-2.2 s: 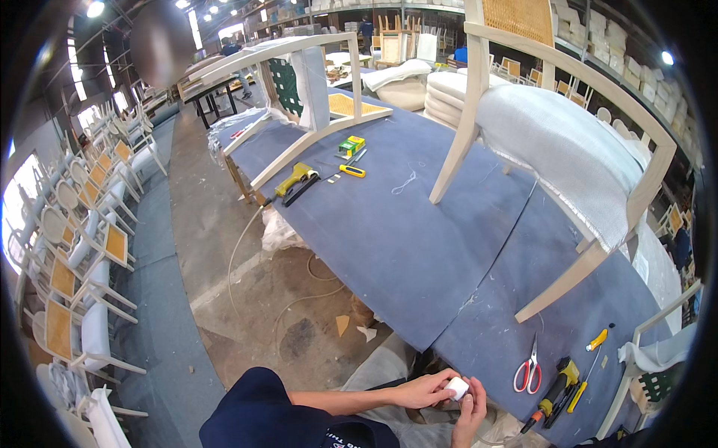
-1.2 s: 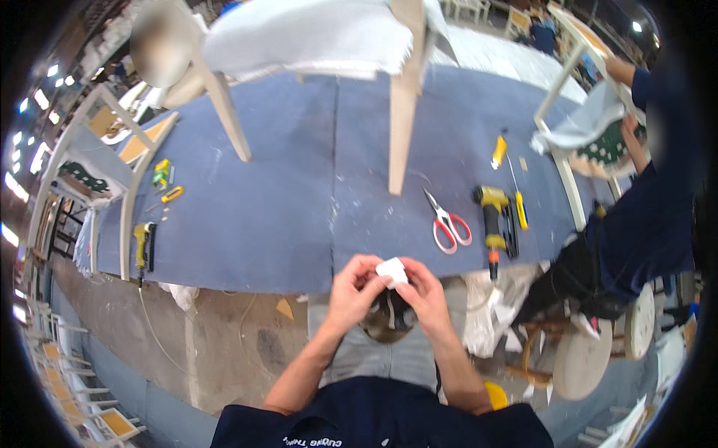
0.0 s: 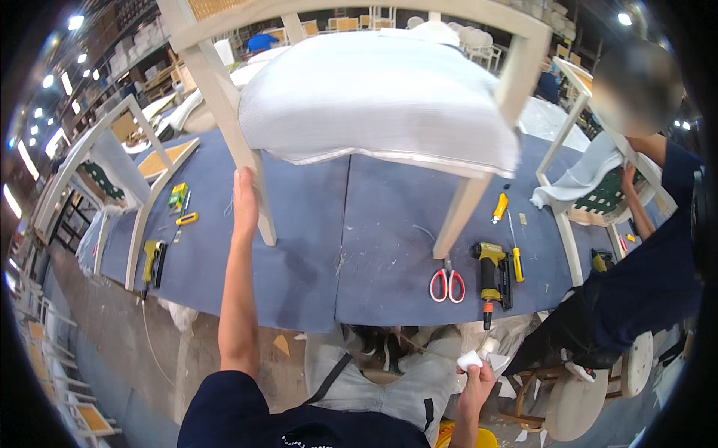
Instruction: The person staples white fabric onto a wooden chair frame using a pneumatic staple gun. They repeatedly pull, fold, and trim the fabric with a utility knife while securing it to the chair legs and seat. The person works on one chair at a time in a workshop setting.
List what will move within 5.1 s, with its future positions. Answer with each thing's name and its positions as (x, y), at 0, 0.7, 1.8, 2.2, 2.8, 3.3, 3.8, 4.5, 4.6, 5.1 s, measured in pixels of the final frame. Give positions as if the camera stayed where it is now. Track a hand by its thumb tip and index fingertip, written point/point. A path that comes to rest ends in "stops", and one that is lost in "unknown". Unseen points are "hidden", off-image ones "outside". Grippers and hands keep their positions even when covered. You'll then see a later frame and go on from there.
small white foam wad: (469, 361) (443, 323) (363, 401) (372, 370) (510, 315) (506, 282) (507, 264) (530, 239) (531, 231) (501, 144)
white seat upholstery fabric: (370, 103) (370, 103) (370, 103) (370, 103) (370, 103) (357, 92) (343, 83) (352, 77) (352, 77) (339, 75)
left hand: (246, 170)/(251, 164) (312, 420)/(306, 409) (363, 409)/(360, 395) (359, 379)/(363, 372) (492, 176)/(521, 154) (461, 143)/(473, 122) (490, 79)/(475, 79) (485, 117)/(488, 106) (488, 126)/(500, 114) (467, 119)/(471, 115)
right hand: (472, 364)/(467, 360) (448, 327)/(446, 319) (367, 401)/(367, 395) (366, 379)/(374, 357) (497, 314)/(507, 304) (499, 289)/(506, 263) (499, 271)/(506, 251) (525, 243)/(529, 229) (526, 233)/(531, 220) (502, 151)/(509, 139)

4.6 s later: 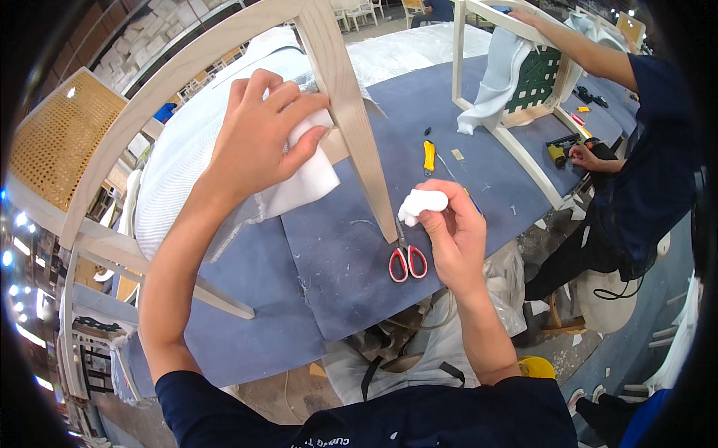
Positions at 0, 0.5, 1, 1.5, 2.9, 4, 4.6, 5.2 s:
small white foam wad: (423, 204) (346, 133) (325, 117) (322, 112) hidden hidden hidden hidden
white seat upholstery fabric: (202, 151) (194, 155) (195, 162) (196, 166) (218, 155) (224, 166) (226, 169) (236, 182)
left hand: (317, 130)/(322, 108) (296, 136)/(297, 129) (295, 131)/(293, 125) (295, 133)/(296, 125) (280, 106)/(276, 90) (268, 134)/(281, 86) (336, 180)/(300, 93) (318, 166)/(301, 95)
right hand: (418, 210)/(417, 192) (352, 138)/(353, 121) (326, 124)/(347, 115) (323, 114)/(377, 46) (355, 132)/(356, 121) (377, 151)/(353, 174) (399, 269)/(405, 247) (349, 193)/(340, 214)

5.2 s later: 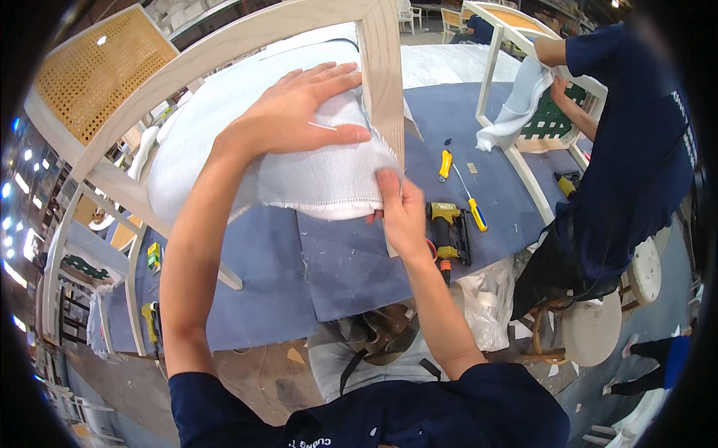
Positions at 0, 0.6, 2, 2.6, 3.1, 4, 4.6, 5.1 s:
white seat upholstery fabric: (269, 146) (272, 145) (277, 145) (268, 132) (269, 141) (280, 149) (277, 138) (281, 128)
left hand: (361, 140)/(356, 78) (368, 137)/(362, 80) (379, 124)/(375, 78) (381, 137)/(379, 83) (369, 149)/(378, 83) (368, 139)/(374, 78) (349, 115)/(366, 86) (361, 154)/(367, 86)
right hand: (382, 170)/(367, 189) (405, 148)/(407, 152) (363, 149)/(364, 132) (372, 155)/(362, 127) (381, 161)/(359, 140) (353, 178)/(373, 162) (359, 189)/(365, 198) (378, 183)/(385, 183)

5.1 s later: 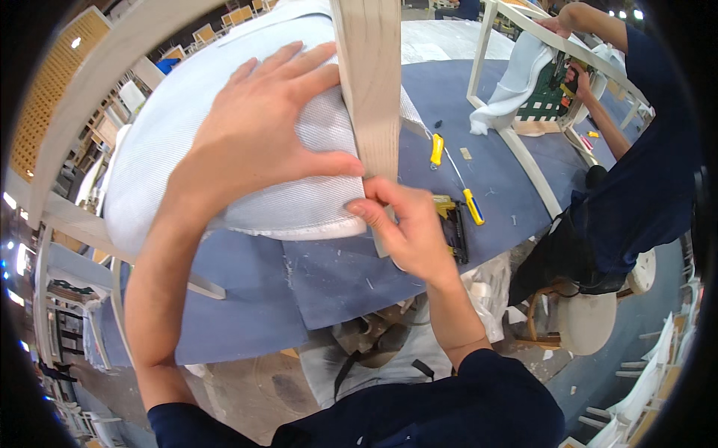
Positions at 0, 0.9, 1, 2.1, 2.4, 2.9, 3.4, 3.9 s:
white seat upholstery fabric: (236, 134) (240, 172) (245, 174) (243, 177) (239, 171) (227, 163) (228, 137) (221, 141)
left hand: (342, 161)/(347, 70) (354, 158)/(356, 56) (363, 162)/(358, 55) (366, 158)/(351, 45) (358, 156)/(349, 47) (348, 144)/(350, 58) (333, 162)/(345, 67) (356, 172)/(341, 65)
right hand: (365, 196)/(373, 194) (412, 181)/(409, 178) (385, 192)/(379, 182) (362, 182)/(355, 170) (349, 183)/(357, 177) (339, 190)/(336, 202) (352, 201)/(358, 222) (361, 198)/(359, 219)

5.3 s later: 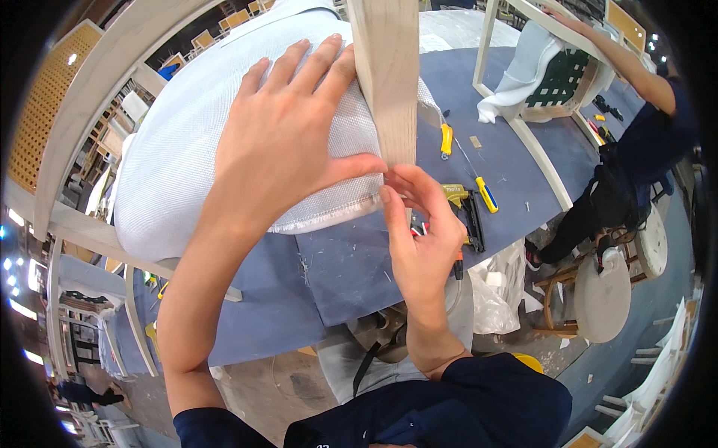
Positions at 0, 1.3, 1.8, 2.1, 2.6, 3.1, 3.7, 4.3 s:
white seat upholstery fabric: (241, 134) (260, 139) (270, 138) (279, 145) (286, 155) (278, 150) (236, 141) (244, 141)
left hand: (367, 158)/(354, 55) (356, 178)/(327, 56) (354, 173)/(324, 82) (350, 172)/(327, 79) (338, 180)/(317, 89) (343, 174)/(328, 88) (369, 171)/(332, 79) (333, 177)/(353, 112)
right hand: (377, 190)/(396, 168) (377, 201)/(380, 221) (366, 198)/(358, 210) (361, 194)/(354, 169) (368, 204)/(346, 183) (351, 194)/(345, 164) (363, 172)/(348, 155) (362, 168)/(353, 140)

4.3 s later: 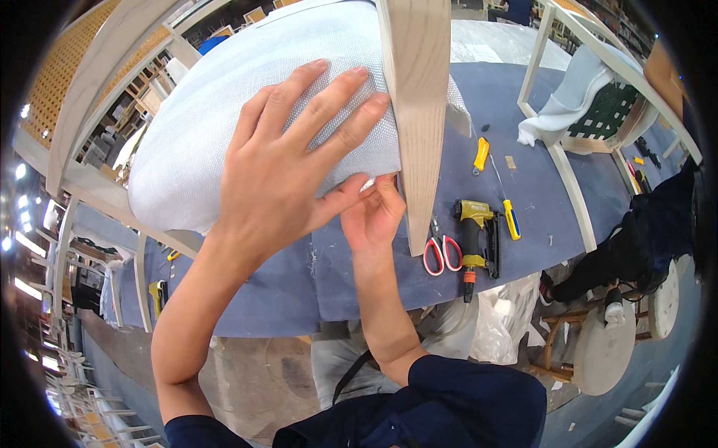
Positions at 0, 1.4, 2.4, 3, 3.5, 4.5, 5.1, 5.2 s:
wooden armchair with cane back: (264, 123) (264, 123) (264, 123) (264, 123) (264, 123) (282, 145) (272, 116) (257, 116)
white seat upholstery fabric: (264, 123) (285, 139) (260, 128) (260, 128) (256, 125) (213, 135) stops
yellow and black pneumatic staple gun: (477, 237) (477, 237) (512, 215) (400, 286) (415, 257) (482, 255) stops
left hand: (348, 175)/(376, 109) (347, 150)/(341, 69) (380, 176)/(377, 82) (375, 161)/(381, 82) (374, 153)/(388, 81) (189, 225)/(142, 215) (222, 241)/(169, 221) (254, 257)/(193, 248)
right hand: (385, 170)/(382, 139) (412, 250)/(396, 249) (488, 229)/(503, 222) (396, 244)/(401, 228) (385, 233)/(411, 208) (442, 220)/(426, 206) (453, 173)/(456, 171) (471, 166)/(469, 156)

